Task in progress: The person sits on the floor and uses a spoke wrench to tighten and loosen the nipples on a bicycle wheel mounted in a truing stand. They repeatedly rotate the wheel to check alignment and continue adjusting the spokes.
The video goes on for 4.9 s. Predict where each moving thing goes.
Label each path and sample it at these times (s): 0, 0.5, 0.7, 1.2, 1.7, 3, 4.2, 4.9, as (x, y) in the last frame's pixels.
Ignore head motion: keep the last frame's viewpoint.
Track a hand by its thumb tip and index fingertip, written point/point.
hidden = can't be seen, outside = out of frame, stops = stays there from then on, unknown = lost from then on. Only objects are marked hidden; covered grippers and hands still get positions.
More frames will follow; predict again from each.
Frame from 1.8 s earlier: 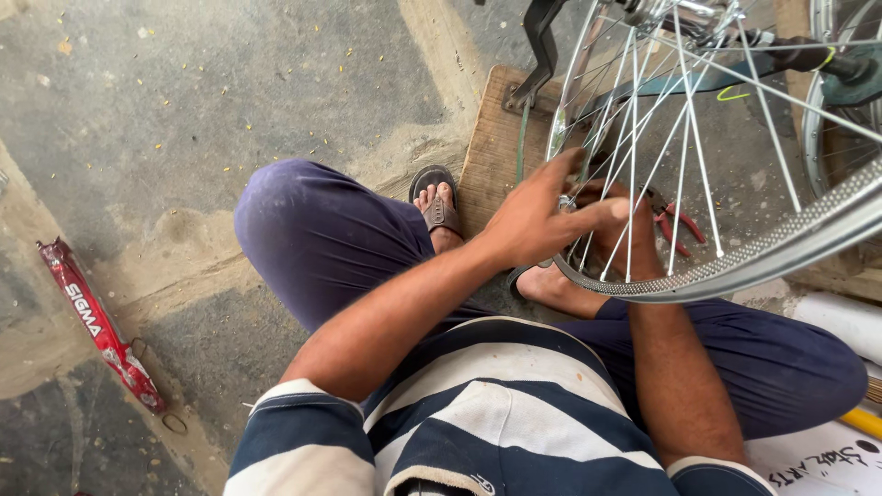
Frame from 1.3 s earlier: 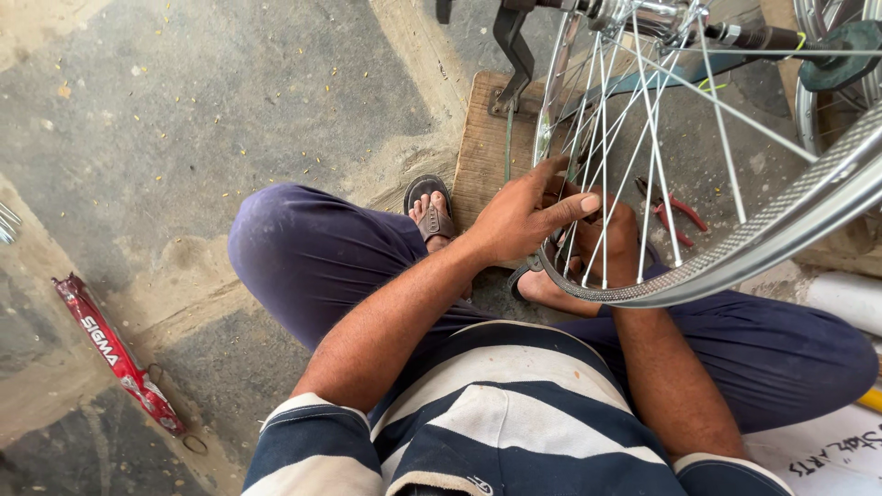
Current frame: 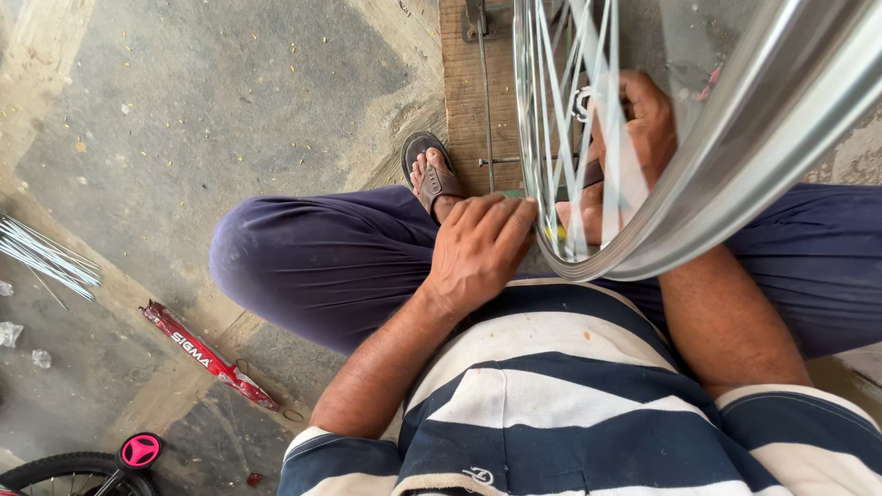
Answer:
round metal spoke wrench: (586, 103) (585, 103) (585, 105) (565, 128) (548, 136) (536, 143) (598, 102) (615, 96)
left hand: (529, 235)/(532, 200) (531, 240)/(536, 210) (533, 234)/(536, 206) (541, 235)/(543, 207) (547, 252)/(546, 227) (552, 250)/(549, 228) (587, 277)/(571, 247) (548, 241)/(544, 210)
right hand: (594, 90)/(599, 82) (594, 102)/(599, 90) (592, 99)/(595, 88) (570, 123)/(576, 105) (551, 136)/(557, 112) (545, 167)/(520, 122) (616, 103)/(619, 87) (628, 98)/(635, 86)

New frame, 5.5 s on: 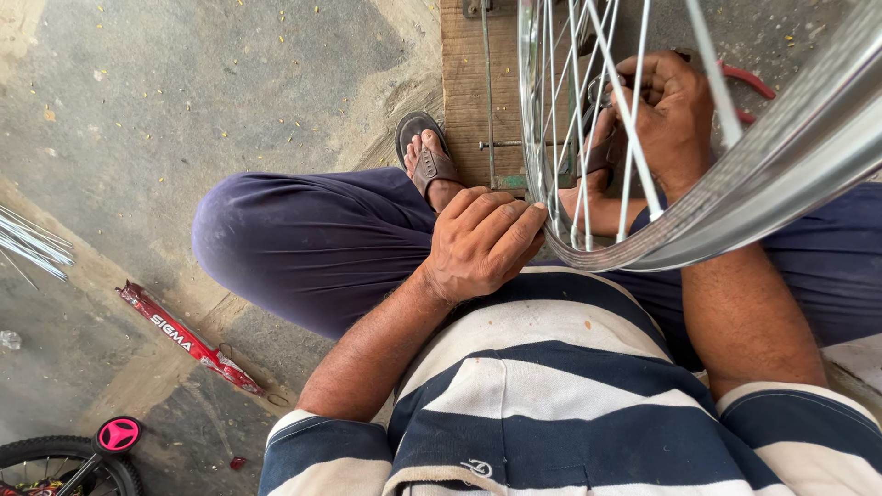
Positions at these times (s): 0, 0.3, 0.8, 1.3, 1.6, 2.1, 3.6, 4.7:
silver spoked bicycle wheel: (668, 96) (676, 90) (715, 44) (729, 41) (714, 33) (723, 31) (658, 91) (657, 98)
round metal spoke wrench: (604, 91) (594, 98) (585, 109) (594, 132) hidden hidden (598, 104) (592, 105)
left hand: (542, 230)/(543, 206) (550, 245)/(545, 206) (578, 65)/(582, 39) (589, 121)/(594, 76) (588, 136)/(590, 94) (574, 125)/(555, 96) (528, 213)/(532, 184) (543, 237)/(535, 211)
right hand: (618, 85)/(622, 76) (605, 97)/(608, 85) (583, 107)/(577, 83) (599, 129)/(606, 97) (602, 139)/(607, 106) (583, 113)/(580, 92) (608, 99)/(613, 92) (599, 96)/(611, 90)

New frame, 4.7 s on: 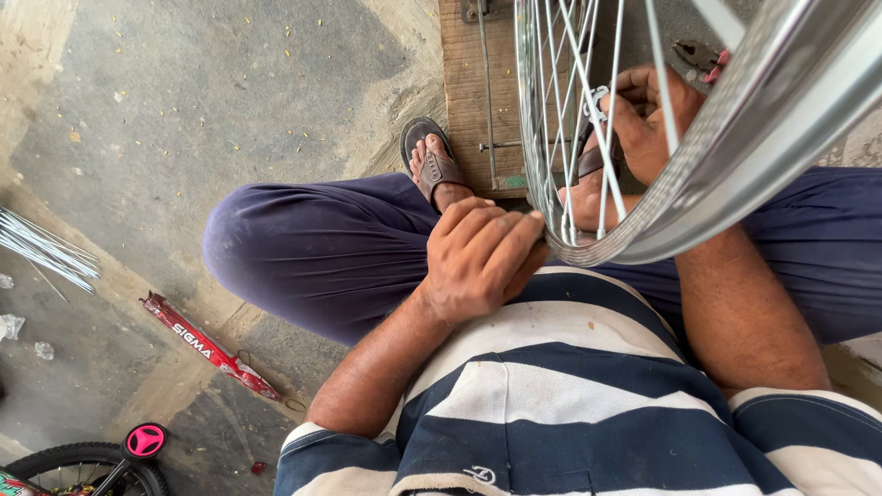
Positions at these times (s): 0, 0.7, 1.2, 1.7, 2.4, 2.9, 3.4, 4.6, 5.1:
silver spoked bicycle wheel: (659, 94) (651, 94) (626, 96) (667, 91) (650, 96) (652, 100) (649, 103) (656, 93) (662, 95)
round metal spoke wrench: (597, 103) (549, 125) (573, 111) (547, 123) (546, 121) (549, 124) (545, 131) (606, 82) (610, 80)
left hand: (548, 239)/(539, 213) (529, 205)/(532, 180) (538, 209)/(540, 178) (542, 217)/(540, 193) (543, 221)/(541, 198) (539, 220)/(539, 195) (540, 218)/(541, 195) (529, 218)/(532, 182) (534, 219)/(539, 186)
right hand: (604, 94)/(617, 87) (554, 125)/(554, 111) (583, 107)/(585, 86) (537, 122)/(560, 105) (557, 119)/(545, 100) (545, 144)/(560, 110) (545, 134)/(541, 97) (601, 88)/(604, 80) (611, 89)/(614, 74)

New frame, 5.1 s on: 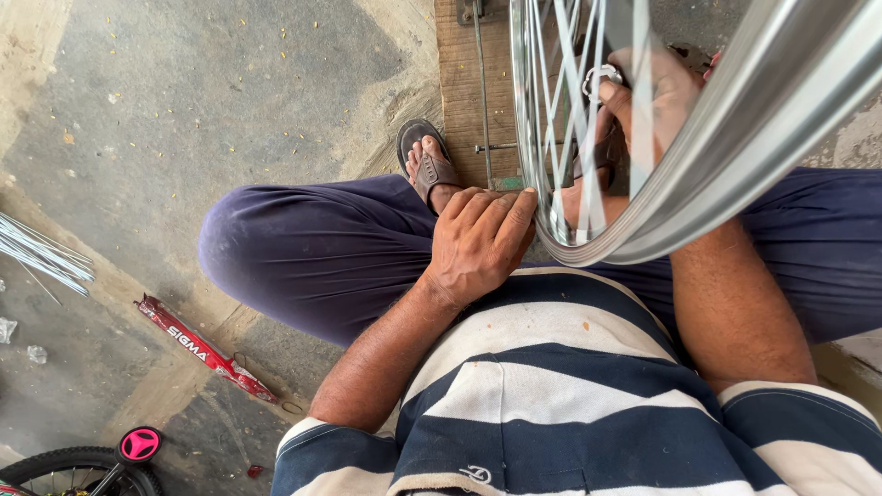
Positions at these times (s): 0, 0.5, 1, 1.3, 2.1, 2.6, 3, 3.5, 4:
left hand: (528, 220)/(532, 188) (531, 225)/(533, 192) (574, 282)/(546, 244) (525, 216)/(526, 177) (510, 187)/(516, 160) (461, 107)/(461, 97) (449, 91)/(447, 76) (443, 84)/(436, 81) (445, 100)/(446, 90)
right hand: (603, 91)/(606, 77) (601, 89)/(613, 68) (604, 76)/(609, 60) (601, 87)/(614, 69) (535, 99)/(535, 88) (546, 81)/(540, 93) (538, 76)/(534, 82) (521, 105)/(520, 84) (533, 110)/(533, 99)

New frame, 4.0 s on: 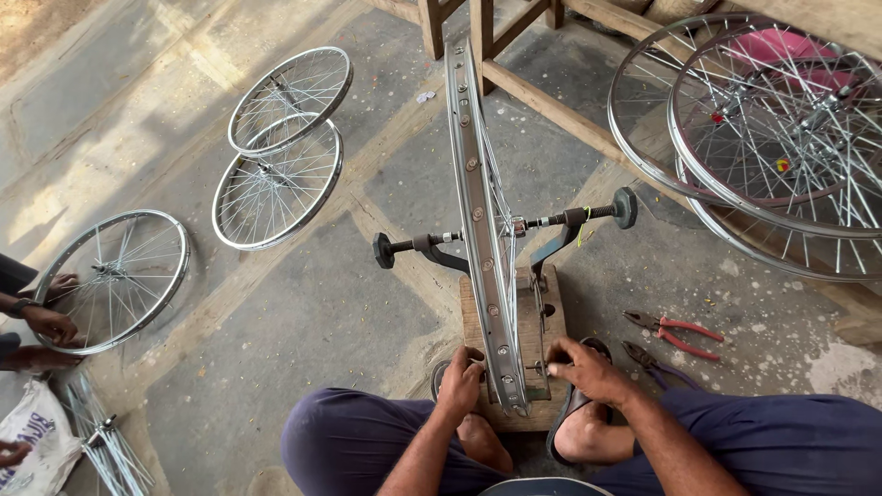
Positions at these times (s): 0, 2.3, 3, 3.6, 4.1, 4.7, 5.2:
silver spoked bicycle wheel: (487, 229) (535, 331) (548, 333) stops
left hand: (479, 361)/(480, 354) (527, 399)/(523, 387) (531, 417)/(523, 412) (530, 405)/(521, 403) (529, 403)/(520, 401) (530, 402)/(520, 400) (511, 383)/(504, 375)
right hand: (546, 368)/(547, 360) (588, 309)/(589, 278) (568, 399)/(584, 384) (557, 391)/(574, 374) (554, 384)/(573, 361) (554, 384)/(574, 352) (537, 419)/(547, 370)

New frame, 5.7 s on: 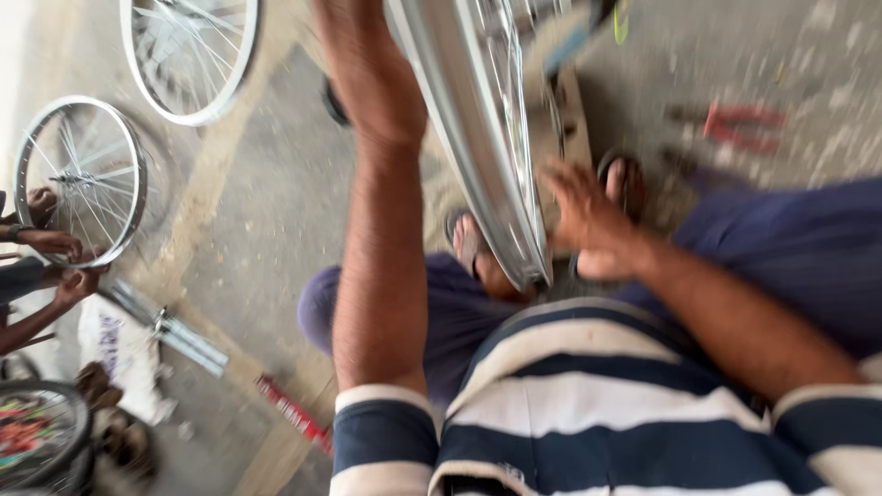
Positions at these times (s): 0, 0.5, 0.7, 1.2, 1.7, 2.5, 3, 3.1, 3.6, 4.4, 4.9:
silver spoked bicycle wheel: (475, 96) (419, 134) (419, 134) (451, 88) (486, 3) (464, 15) stops
left hand: outside (425, 247)/(429, 218) (453, 255)/(436, 225) (540, 291)/(445, 250) (587, 210)/(562, 187) (376, 47)/(369, 50) (374, 43)/(368, 46) (371, 41)/(365, 45) (368, 45)/(361, 48) (358, 61)/(353, 67) (355, 62)/(349, 65)
right hand: (530, 249)/(538, 168) (512, 249)/(523, 177) (508, 246)/(519, 175) (527, 257)/(526, 168) outside outside outside outside outside outside outside

